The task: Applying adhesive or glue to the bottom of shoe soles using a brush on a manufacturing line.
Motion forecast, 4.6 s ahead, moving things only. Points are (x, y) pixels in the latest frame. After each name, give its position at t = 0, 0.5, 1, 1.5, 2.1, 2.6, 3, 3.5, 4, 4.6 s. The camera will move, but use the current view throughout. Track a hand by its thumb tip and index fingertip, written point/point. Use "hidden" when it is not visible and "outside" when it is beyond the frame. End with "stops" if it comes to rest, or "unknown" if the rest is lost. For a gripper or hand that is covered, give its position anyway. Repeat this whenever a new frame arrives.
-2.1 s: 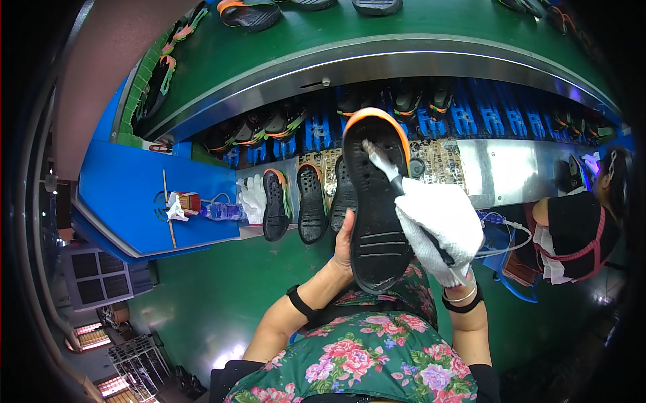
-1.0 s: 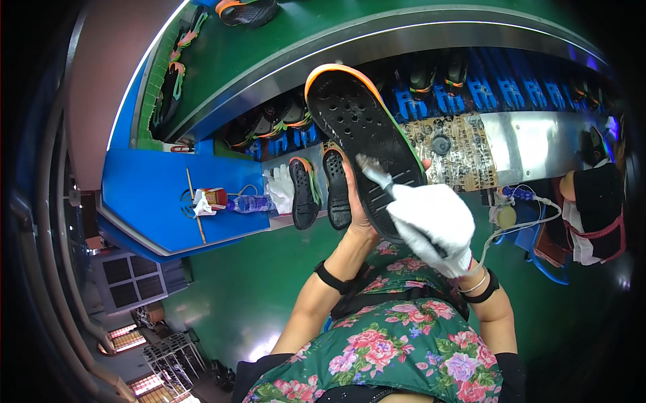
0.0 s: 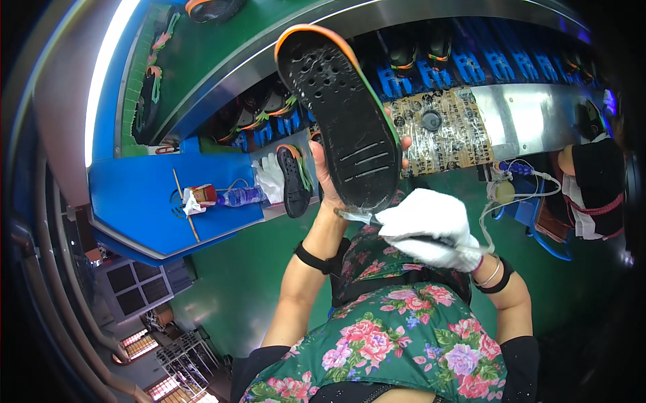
glue brush with feed tube: (378, 220) (384, 214) (382, 224) (419, 150) (421, 156) (445, 152) (455, 149) (402, 167) (384, 120) (362, 179)
black sole with orange heel: (345, 121) (370, 119) (381, 117) (315, 148) hidden hidden hidden hidden hidden hidden
black sole with orange heel: (214, 8) hidden hidden hidden hidden (174, 84) (283, 202) (387, 208) (381, 177) (372, 166)
left hand: (298, 144)/(375, 109) (310, 134)/(384, 119) (329, 127)/(385, 125) (270, 176)/(336, 144) (194, 43)/(207, 37) (210, 89)/(194, 92) (237, 163)/(247, 159) (343, 180)/(411, 186) (326, 173)/(395, 151) (319, 177)/(378, 163)
right hand: (396, 238)/(388, 232) (399, 228)/(397, 219) (400, 233)/(394, 220) (429, 160)/(426, 146) (432, 157)/(431, 146) (457, 155)/(455, 144) (471, 149)/(464, 132) (416, 178)/(409, 160) (400, 162)/(387, 142) (386, 205)/(379, 187)

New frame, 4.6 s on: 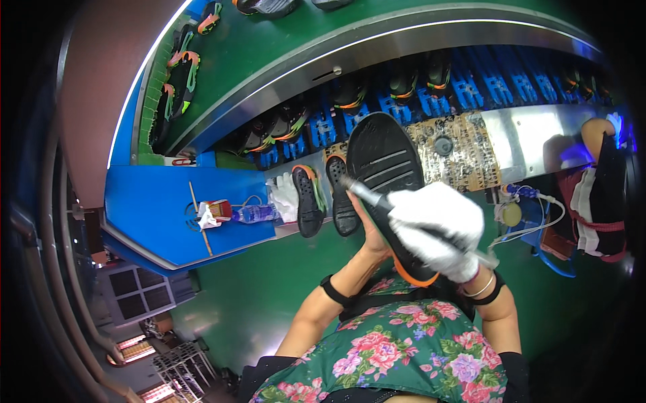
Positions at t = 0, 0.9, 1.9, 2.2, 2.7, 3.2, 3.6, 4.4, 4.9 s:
glue brush with feed tube: (384, 204) (390, 222) (401, 226) (401, 229) (401, 235) (404, 235) (406, 233) (412, 230) (406, 230)
black sole with orange heel: (392, 191) (378, 179) (347, 162) (341, 159) (339, 157) (348, 153) (347, 153) (356, 153) (385, 159)
left hand: (337, 199)/(395, 188) (328, 179)/(407, 178) (288, 177)/(375, 146) (284, 178)/(370, 144) (308, 161)/(376, 157) (285, 167)/(373, 133) (293, 160)/(377, 143) (302, 158)/(386, 145) (313, 148)/(401, 141)
right hand: (403, 228)/(399, 211) (407, 242)/(398, 228) (414, 242)/(413, 230) (414, 244)/(413, 236) (413, 250)/(413, 241) (417, 253)/(416, 246) (418, 246)/(418, 238) (421, 250)/(419, 241) (418, 257)/(409, 247)

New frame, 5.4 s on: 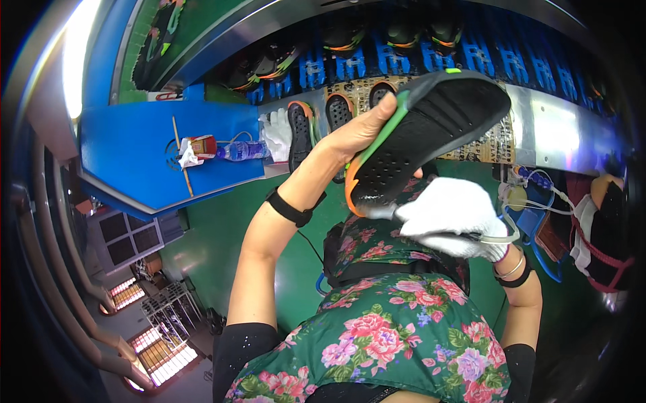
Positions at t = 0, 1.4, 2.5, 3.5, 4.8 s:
glue brush with feed tube: (401, 215) (439, 162) (405, 153) (394, 218) (399, 229)
black sole with orange heel: (422, 136) (405, 128) (394, 119) (354, 107) (426, 101)
left hand: (379, 87)/(427, 126) (373, 136)/(429, 134) (358, 130)/(419, 120) (318, 115)/(399, 91) (367, 97)/(410, 101)
right hand: (415, 235)/(404, 228) (447, 197)/(440, 187) (424, 188)/(418, 177) (411, 236)/(408, 231) (420, 241)/(416, 230)

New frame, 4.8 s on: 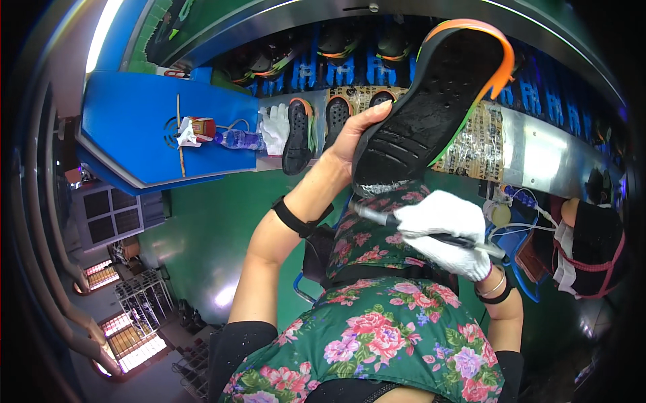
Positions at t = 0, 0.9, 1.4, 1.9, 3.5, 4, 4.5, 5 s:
glue brush with feed tube: (395, 222) (437, 150) (441, 152) hidden (394, 176) (431, 114) (481, 139) (461, 178)
black sole with orange heel: (429, 111) (215, 24) hidden hidden hidden hidden hidden hidden
black sole with orange heel: outside outside outside outside (403, 158) (408, 154) (447, 175) (447, 168)
left hand: (376, 100)/(414, 109) (172, 46)/(222, 7) outside outside (363, 134)/(421, 136) (343, 136)/(414, 128) (385, 158)/(447, 152) (393, 165)/(451, 163)
right hand: (413, 235)/(411, 223) (448, 158)/(451, 147) (454, 152)/(453, 139) (477, 153)/(470, 141) (410, 179)/(410, 139) (446, 138)/(445, 125) (475, 181)/(483, 164) (458, 215)/(465, 205)

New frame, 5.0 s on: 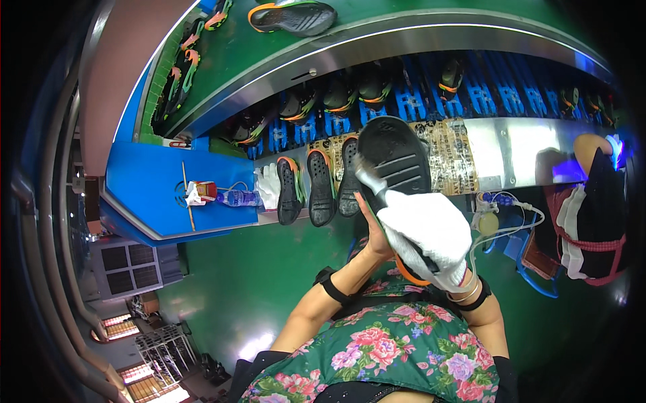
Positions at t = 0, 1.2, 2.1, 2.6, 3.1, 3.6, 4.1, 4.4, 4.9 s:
glue brush with feed tube: (385, 194) (379, 196) (329, 205) (335, 207) (340, 209) (334, 215) (346, 225) stops
black sole with orange heel: (398, 191) (364, 171) (299, 148) (290, 135) (291, 128) (307, 126) (326, 135) (348, 148) (373, 176)
left hand: (357, 200)/(411, 186) (317, 174)/(392, 174) (262, 158)/(332, 149) (271, 144)/(322, 137) (284, 139)/(328, 136) (264, 136)/(337, 128) (269, 137)/(355, 132) (289, 133)/(370, 138) (347, 141)/(382, 166)
right hand: (394, 227)/(388, 215) (391, 226)/(383, 213) (339, 227)/(331, 214) (345, 224)/(342, 212) (352, 226)/(349, 217) (344, 240)/(331, 229) (358, 237)/(357, 229) (356, 249)/(345, 240) (356, 245)/(349, 240)

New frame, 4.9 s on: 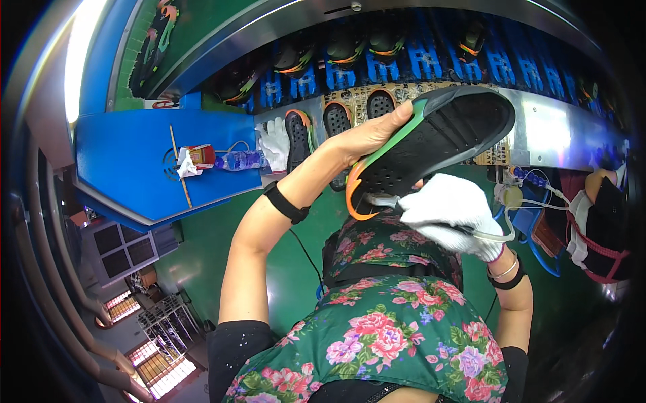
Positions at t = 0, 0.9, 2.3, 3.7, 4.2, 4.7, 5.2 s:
glue brush with feed tube: (402, 205) (461, 177) (454, 155) (417, 219) (420, 198) (422, 211) (388, 199)
black sole with orange heel: (426, 144) (426, 148) (413, 115) (412, 96) (441, 119) (425, 104) (359, 124)
left hand: (404, 99)/(430, 132) (363, 134)/(429, 144) (378, 114)/(444, 113) (359, 106)/(439, 91) (377, 107)/(434, 120) (377, 101)/(427, 111) (309, 140)/(377, 124)
right hand: (414, 232)/(409, 226) (466, 195)/(472, 185) (457, 180)/(464, 170) (427, 236)/(427, 228) (432, 225)/(427, 220) (435, 221)/(436, 206) (404, 211)/(400, 191)

